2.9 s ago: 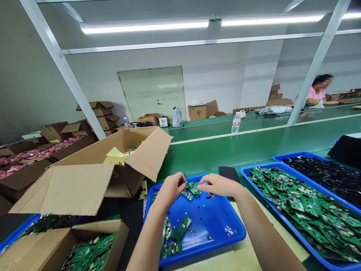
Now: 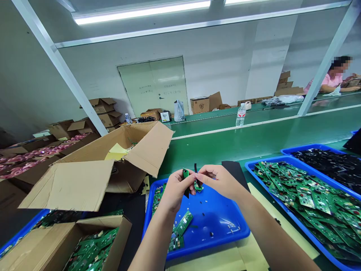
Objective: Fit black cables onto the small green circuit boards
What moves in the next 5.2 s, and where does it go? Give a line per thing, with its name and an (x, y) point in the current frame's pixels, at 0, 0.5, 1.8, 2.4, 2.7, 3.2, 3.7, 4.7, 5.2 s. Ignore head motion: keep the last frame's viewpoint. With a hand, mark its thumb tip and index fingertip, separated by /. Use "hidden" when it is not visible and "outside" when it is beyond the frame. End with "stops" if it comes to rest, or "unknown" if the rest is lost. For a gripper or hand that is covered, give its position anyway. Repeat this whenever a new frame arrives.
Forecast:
small green circuit board: (186, 182) (188, 185) (197, 188) (198, 188) (198, 189) (201, 187) (204, 185) (201, 176) (202, 177)
short black strip: (196, 171) (198, 170) (202, 179) (203, 179) (203, 180) (205, 178) (206, 179) (201, 168) (204, 169)
left hand: (199, 174)/(195, 179) (200, 173)/(199, 176) (201, 180)/(210, 175) (202, 180)/(212, 178) (203, 178)/(210, 185) (204, 178)/(205, 192) (206, 179)/(205, 197) (204, 180)/(208, 193) (205, 187)/(202, 171)
right hand: (195, 175)/(197, 183) (201, 175)/(203, 182) (208, 182)/(213, 194) (208, 182)/(213, 193) (208, 182)/(214, 194) (211, 175)/(215, 183) (207, 172)/(203, 173) (205, 177)/(203, 175) (208, 176)/(208, 182)

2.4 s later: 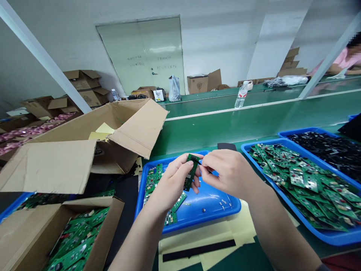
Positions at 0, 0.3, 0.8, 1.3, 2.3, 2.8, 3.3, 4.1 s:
small green circuit board: (191, 172) (191, 172) (194, 170) (198, 168) (195, 158) (196, 160) (192, 159) (203, 170)
short black strip: (197, 162) (197, 163) (199, 161) (200, 162) (195, 150) (200, 150) (195, 163) (201, 165)
left hand: (196, 163)/(207, 160) (197, 160)/(205, 168) (198, 160)/(199, 175) (200, 162)/(198, 180) (198, 163)/(202, 177) (199, 170)/(197, 153) (195, 165)/(191, 153) (194, 168)/(199, 161)
right hand: (203, 165)/(208, 176) (203, 165)/(208, 177) (207, 157)/(210, 166) (202, 154)/(198, 155) (200, 159)/(198, 157) (204, 159)/(203, 166) (208, 171)/(201, 168) (204, 177)/(195, 159)

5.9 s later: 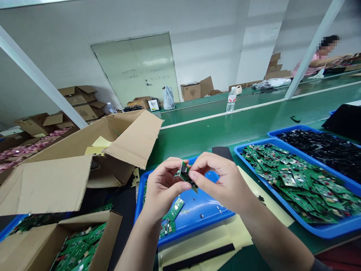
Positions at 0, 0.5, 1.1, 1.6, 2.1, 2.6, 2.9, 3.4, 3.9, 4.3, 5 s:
small green circuit board: (186, 175) (189, 176) (187, 186) (186, 181) (187, 180) (189, 178) (191, 178) (189, 179) (185, 175) (183, 172) (186, 175)
short black strip: (187, 171) (189, 171) (188, 176) (187, 177) (192, 175) (194, 175) (196, 175) (196, 177) (192, 174) (187, 172) (191, 175)
left hand: (193, 187)/(185, 168) (195, 187)/(190, 169) (189, 191)/(193, 181) (189, 198)/(189, 179) (193, 193)/(192, 174) (194, 187)/(195, 170) (194, 189)/(197, 171) (194, 191)/(198, 173) (191, 186)/(192, 169) (183, 177)/(183, 162) (190, 184)/(188, 165)
right hand: (190, 174)/(192, 180) (195, 170)/(194, 177) (198, 164)/(193, 171) (204, 162)/(197, 149) (193, 180)/(192, 178) (196, 171)/(194, 168) (199, 168)/(197, 173) (202, 174)/(199, 180) (199, 175)/(192, 181) (200, 176)/(198, 181) (193, 181)/(197, 187)

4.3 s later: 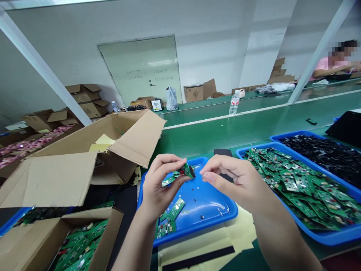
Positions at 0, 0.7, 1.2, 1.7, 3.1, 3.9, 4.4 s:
small green circuit board: (188, 171) (191, 174) (191, 170) (198, 184) (195, 180) (192, 185) (188, 185)
short black strip: (192, 172) (196, 174) (195, 167) (199, 172) (194, 164) (191, 167) (190, 170)
left hand: (188, 176)/(188, 162) (194, 183)/(193, 165) (197, 181)/(194, 164) (200, 185)/(203, 173) (194, 170)/(200, 170) (193, 169)/(201, 174) (189, 169)/(201, 184)
right hand: (204, 176)/(202, 180) (198, 180)/(201, 187) (201, 172)/(200, 180) (206, 167)/(204, 167) (199, 161)/(190, 163) (201, 176)/(193, 166) (199, 178)/(191, 173)

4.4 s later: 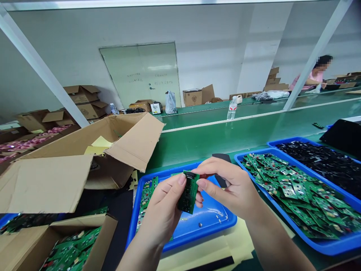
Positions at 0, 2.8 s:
left hand: (189, 175)/(201, 191) (194, 182)/(197, 169)
right hand: (199, 184)/(191, 179) (280, 154)/(283, 151)

